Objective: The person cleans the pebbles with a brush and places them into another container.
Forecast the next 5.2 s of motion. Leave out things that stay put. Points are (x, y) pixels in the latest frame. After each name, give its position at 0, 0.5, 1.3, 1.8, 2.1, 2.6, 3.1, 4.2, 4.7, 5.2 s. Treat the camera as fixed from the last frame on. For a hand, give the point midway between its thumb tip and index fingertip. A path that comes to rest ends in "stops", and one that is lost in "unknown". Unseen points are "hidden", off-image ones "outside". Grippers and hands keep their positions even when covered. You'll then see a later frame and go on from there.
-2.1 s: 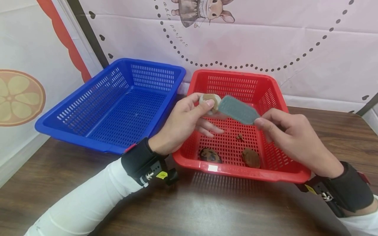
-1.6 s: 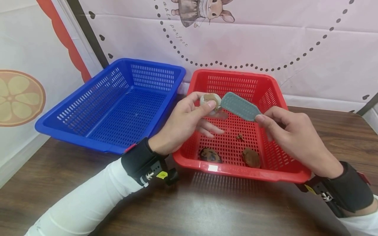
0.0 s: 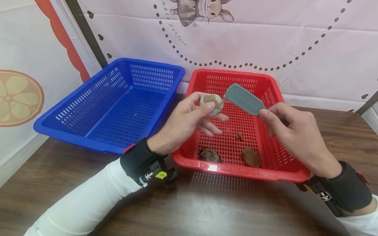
gray-green scrub brush: (250, 103) (249, 103) (246, 108) (245, 108) (243, 109) (250, 103) (241, 114) (243, 111) (245, 112) (249, 103)
pale white pebble: (212, 104) (213, 103) (214, 105) (214, 105) (215, 106) (219, 108) (213, 106) (216, 108) stops
left hand: (209, 103) (209, 103) (211, 106) (213, 107) (215, 108) (216, 109) (214, 110) (217, 113) (216, 114) (214, 110)

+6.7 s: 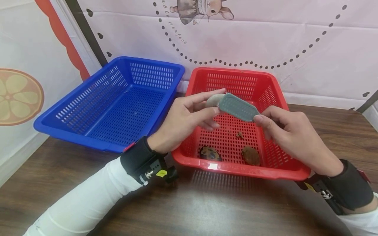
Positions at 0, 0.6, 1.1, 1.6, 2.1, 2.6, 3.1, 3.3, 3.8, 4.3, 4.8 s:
gray-green scrub brush: (243, 110) (243, 111) (248, 104) (243, 111) (239, 118) (241, 114) (240, 112) (247, 104) (255, 94) (280, 81) (298, 77)
pale white pebble: (214, 101) (214, 106) (216, 106) (213, 106) (216, 107) (215, 101) (210, 97) (207, 96) (209, 93) (172, 58) (124, 40)
left hand: (212, 99) (211, 102) (212, 103) (213, 105) (211, 108) (209, 103) (203, 97) (200, 95) (201, 92) (163, 60) (119, 41)
right hand: (249, 126) (250, 125) (250, 124) (248, 127) (248, 128) (248, 127) (247, 124) (251, 118) (258, 113) (278, 101) (293, 97)

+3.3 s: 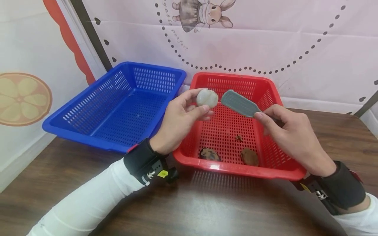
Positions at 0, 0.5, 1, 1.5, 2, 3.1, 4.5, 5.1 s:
gray-green scrub brush: (245, 107) (253, 98) (277, 85) (293, 81) (303, 85) (289, 110) (290, 118) (292, 119)
pale white pebble: (207, 99) (208, 96) (172, 64) (127, 46) (148, 56) (157, 90) (159, 101) (159, 101)
left hand: (200, 98) (201, 96) (166, 65) (125, 48) (144, 57) (149, 91) (151, 103) (153, 99)
right hand: (249, 121) (256, 116) (275, 105) (290, 101) (294, 101) (284, 123) (284, 130) (283, 130)

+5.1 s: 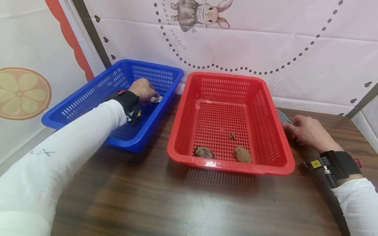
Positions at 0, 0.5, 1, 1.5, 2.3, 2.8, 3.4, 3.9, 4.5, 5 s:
gray-green scrub brush: (285, 119) (284, 115) (285, 110) (286, 102) (278, 90) (270, 90) (255, 91) (254, 96) (249, 98) (249, 99)
brown mud-coated pebble: (242, 155) (242, 155) (242, 155) (242, 155) (242, 155) (250, 135) (238, 98) (224, 96) (218, 92) (219, 94)
left hand: (150, 97) (188, 69) (234, 115) (245, 144) (239, 156) (241, 139) (231, 102) (219, 99) (216, 90) (215, 89)
right hand: (277, 129) (279, 126) (280, 121) (281, 115) (275, 106) (267, 107) (253, 111) (254, 113) (251, 116) (251, 117)

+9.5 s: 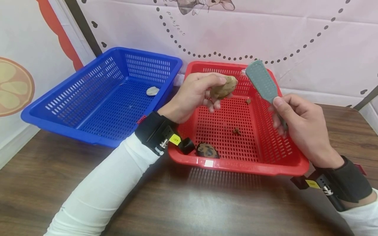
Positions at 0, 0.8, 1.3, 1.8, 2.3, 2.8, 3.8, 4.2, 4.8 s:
gray-green scrub brush: (265, 86) (258, 91) (263, 87) (257, 91) (258, 91) (262, 87) (259, 90) (264, 86) (257, 91)

